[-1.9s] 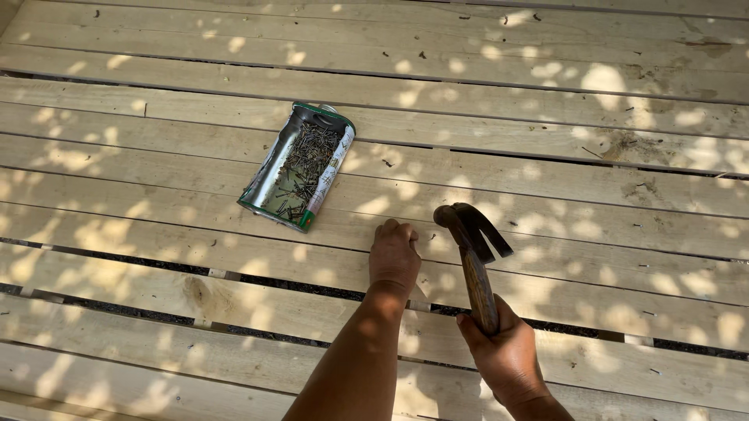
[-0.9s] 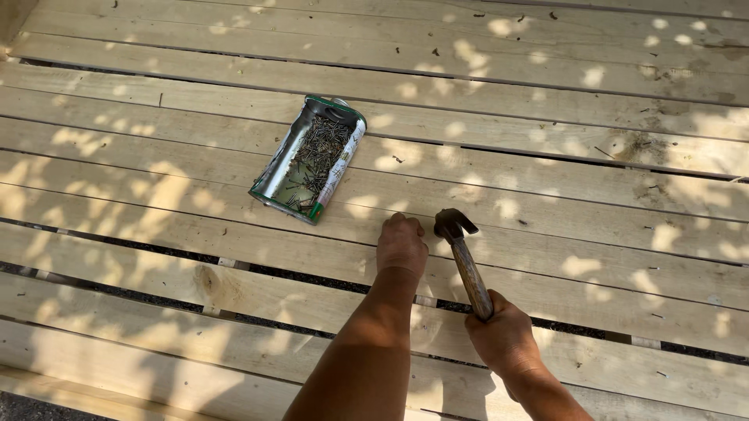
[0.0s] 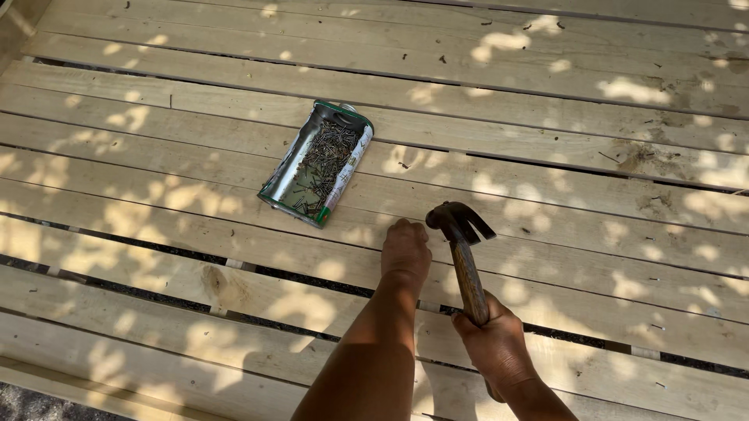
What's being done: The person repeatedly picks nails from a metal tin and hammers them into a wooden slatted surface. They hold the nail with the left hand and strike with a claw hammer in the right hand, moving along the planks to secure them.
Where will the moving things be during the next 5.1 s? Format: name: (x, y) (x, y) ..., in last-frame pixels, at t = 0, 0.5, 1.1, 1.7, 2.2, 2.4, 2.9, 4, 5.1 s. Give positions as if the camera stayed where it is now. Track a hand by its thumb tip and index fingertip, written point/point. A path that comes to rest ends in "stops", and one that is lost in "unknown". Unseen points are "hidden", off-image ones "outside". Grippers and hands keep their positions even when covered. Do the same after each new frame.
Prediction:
claw hammer with wooden handle: (465, 260) (420, 209) (405, 183) (399, 173) (407, 175) (414, 174) (430, 185) (476, 213) (496, 231)
small metal nail: hidden hidden hidden hidden hidden hidden hidden (360, 166) (444, 206)
left hand: (418, 243)/(424, 243) (346, 172)/(351, 163) (342, 181)/(347, 168) (335, 167)/(336, 164) (322, 165)/(324, 160) (319, 179)/(318, 158) (318, 180)/(320, 171) (357, 175)/(363, 164) (442, 205)/(449, 205)
right hand: (455, 319)/(456, 309) (403, 264)/(414, 257) (388, 231)/(398, 226) (383, 224)/(393, 232) (390, 227)/(402, 235) (396, 227)/(407, 235) (412, 237)/(424, 245) (455, 264)/(469, 272) (475, 279)/(485, 287)

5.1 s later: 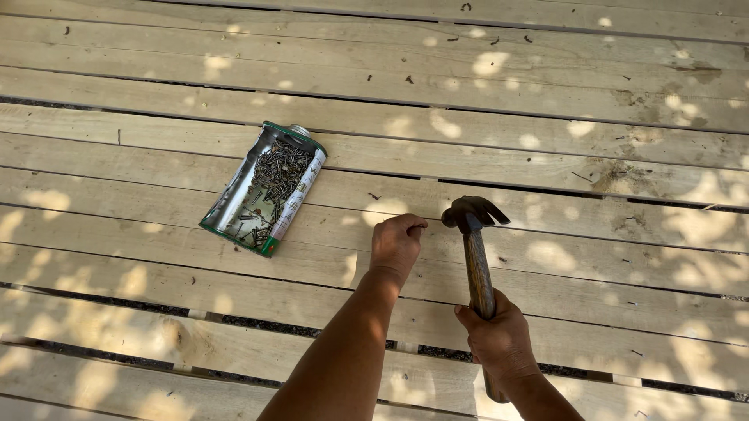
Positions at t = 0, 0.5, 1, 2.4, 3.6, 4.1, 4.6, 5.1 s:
claw hammer with wooden handle: (475, 254) (475, 261) (455, 265) (458, 244) (434, 252) (366, 223) (359, 217) (380, 211)
left hand: (419, 227)/(427, 227) (423, 231)/(426, 234) (423, 235)/(426, 235) (404, 254)/(425, 236) (382, 224)/(388, 209) (288, 220)/(298, 188) (299, 209)/(307, 206) (293, 190)/(298, 186)
right hand: (457, 306)/(467, 314) (454, 315)/(465, 319) (451, 320)/(462, 326) (446, 302)/(454, 298) (429, 308)/(444, 310) (351, 282)/(369, 277) (344, 273)/(359, 281) (364, 266)/(380, 275)

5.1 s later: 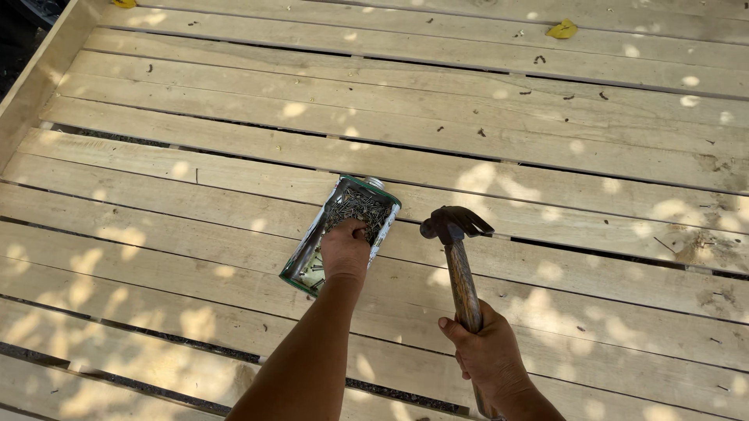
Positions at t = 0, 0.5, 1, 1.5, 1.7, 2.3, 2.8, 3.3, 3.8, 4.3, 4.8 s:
claw hammer with wooden handle: (458, 263) (509, 262) (545, 279) (541, 290) (535, 286) (533, 281) (535, 270) (537, 282) (523, 284) (477, 269) (461, 266)
small metal nail: hidden (431, 209) (489, 247) (490, 255) (489, 254) hidden hidden hidden hidden hidden hidden
left hand: (360, 229)/(364, 224) (431, 209)/(433, 209) (488, 246)/(487, 246) (489, 257)/(489, 256) (487, 255)/(487, 256) (469, 257)/(473, 259) (462, 256)/(466, 257) (463, 258)/(469, 256) (460, 260)/(468, 258) (361, 234)/(368, 228) (356, 230)/(364, 212)
right hand: (441, 319)/(456, 329) (488, 318)/(507, 330) (523, 331)/(539, 344) (525, 342)/(537, 348) (521, 340)/(534, 346) (527, 335)/(536, 339) (526, 327)/(537, 331) (521, 331)/(531, 333) (522, 338)/(534, 341) (471, 329)/(480, 328) (455, 322)/(466, 320)

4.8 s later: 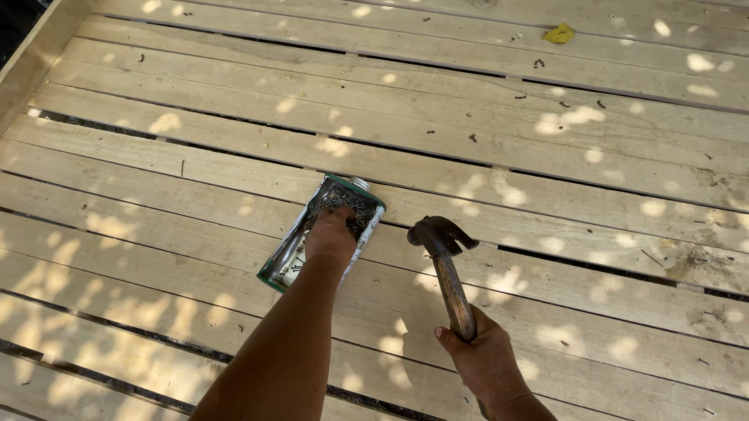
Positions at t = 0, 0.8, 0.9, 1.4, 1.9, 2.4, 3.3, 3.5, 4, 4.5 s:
claw hammer with wooden handle: (447, 272) (488, 263) (488, 262) (517, 257) (544, 251) (546, 252) (541, 245) (528, 252) (514, 254) (517, 246)
left hand: (344, 230)/(353, 212) (342, 225)/(344, 208) (341, 228)/(345, 209) (427, 214)/(427, 203) (475, 223)/(476, 226) (487, 222)/(489, 227) (486, 226)/(486, 228) (485, 228)/(485, 230) (483, 227)/(482, 226) (464, 230)/(468, 231)
right hand: (437, 329)/(449, 328) (467, 316)/(481, 328) (467, 315)/(482, 329) (488, 309)/(503, 322) (515, 301)/(527, 312) (517, 296)/(530, 312) (514, 291)/(527, 301) (511, 303)/(521, 312) (509, 306)/(520, 318) (511, 301)/(519, 307)

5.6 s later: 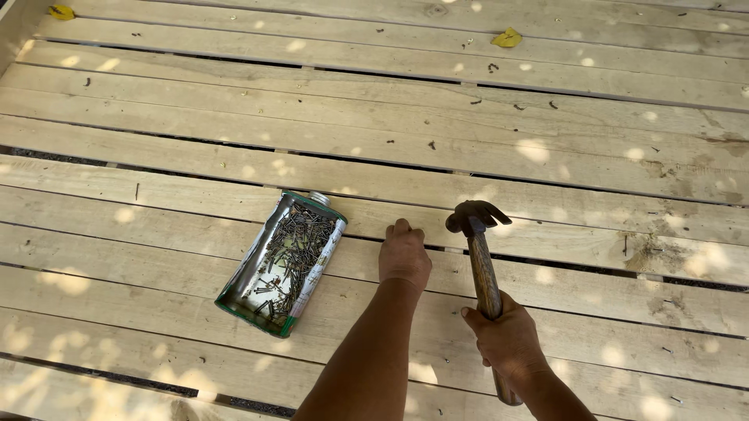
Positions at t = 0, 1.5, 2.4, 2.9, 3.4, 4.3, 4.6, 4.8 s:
claw hammer with wooden handle: (481, 256) (407, 244) (488, 231) (504, 220) (509, 217) (507, 217) (504, 220) (495, 221)
cut-open green metal tin of nails: (283, 263) (235, 240) stops
small metal nail: hidden hidden (401, 217) (439, 204) (452, 201) (460, 200) stops
left hand: (415, 253)/(420, 246) (256, 225)/(258, 203) (395, 216)/(401, 216) (436, 203)/(443, 205) (454, 197)/(454, 200) (460, 202)/(460, 202) stops
right hand: (463, 309)/(478, 320) (386, 300)/(402, 310) (467, 283)/(483, 296) (480, 268)/(496, 280) (485, 262)/(496, 272) (489, 263)/(501, 275) (483, 265)/(497, 278) (480, 269)/(492, 276)

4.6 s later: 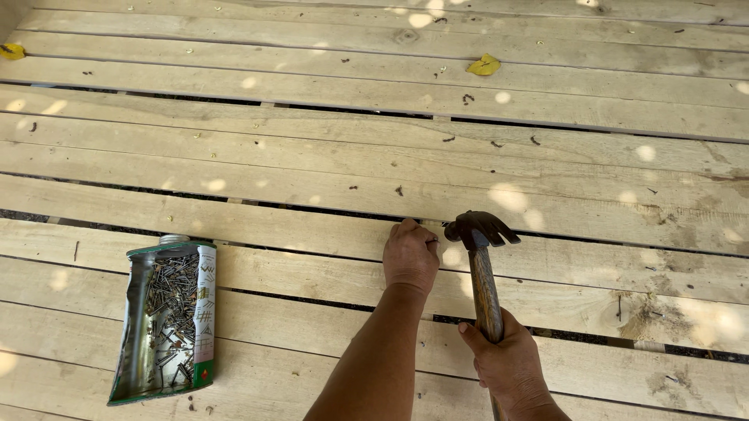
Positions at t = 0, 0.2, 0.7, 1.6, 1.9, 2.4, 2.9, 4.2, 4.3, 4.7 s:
claw hammer with wooden handle: (481, 269) (471, 268) (464, 267) (473, 251) (471, 250) (493, 255) (422, 278) (308, 301) (313, 298) (371, 287)
small metal nail: hidden hidden hidden hidden hidden hidden hidden hidden (201, 267) (294, 235)
left hand: (436, 243)/(434, 243) (435, 242)/(431, 245) (429, 243)/(429, 240) (414, 248)/(417, 252) (413, 251)/(416, 253) (412, 254)/(416, 256) (363, 252)/(367, 252) (210, 278)/(218, 264) (201, 274)/(204, 255) (292, 238)/(292, 226)
right hand: (457, 321)/(473, 335) (455, 325)/(469, 333) (458, 326)/(471, 333) (453, 314)/(467, 317) (458, 308)/(470, 316) (463, 309)/(476, 309) (407, 340)/(422, 347) (293, 369)/(314, 378) (298, 367)/(320, 376) (353, 350)/(372, 361)

